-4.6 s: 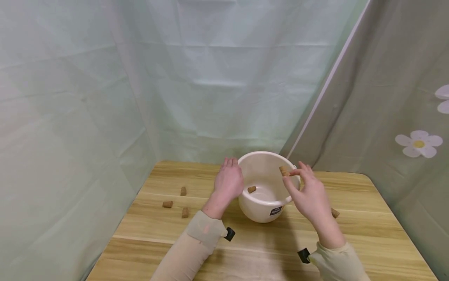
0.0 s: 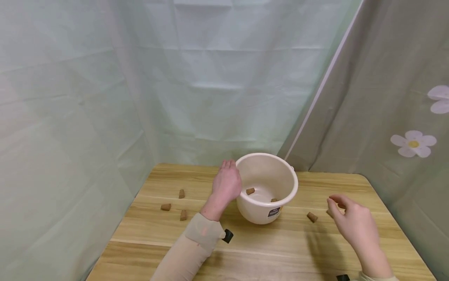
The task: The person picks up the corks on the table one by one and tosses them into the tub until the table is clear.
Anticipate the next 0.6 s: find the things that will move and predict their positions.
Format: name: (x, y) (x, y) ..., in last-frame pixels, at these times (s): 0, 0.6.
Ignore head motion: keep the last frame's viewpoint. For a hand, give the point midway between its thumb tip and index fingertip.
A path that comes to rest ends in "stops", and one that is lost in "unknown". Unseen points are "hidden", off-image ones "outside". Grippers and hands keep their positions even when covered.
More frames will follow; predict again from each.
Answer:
right hand: (322, 199) (335, 206)

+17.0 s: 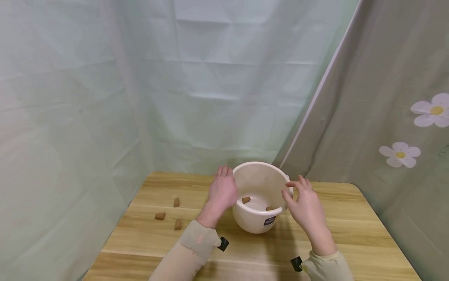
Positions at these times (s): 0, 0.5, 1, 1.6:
right hand: (277, 188) (279, 188) (282, 188) (301, 195)

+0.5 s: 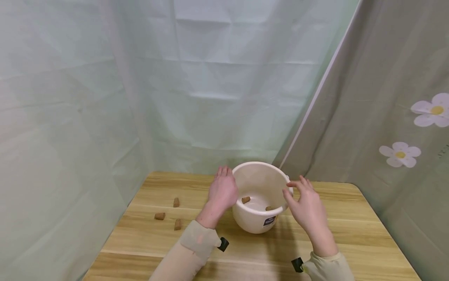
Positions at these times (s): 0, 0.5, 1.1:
right hand: (279, 188) (282, 188) (301, 195)

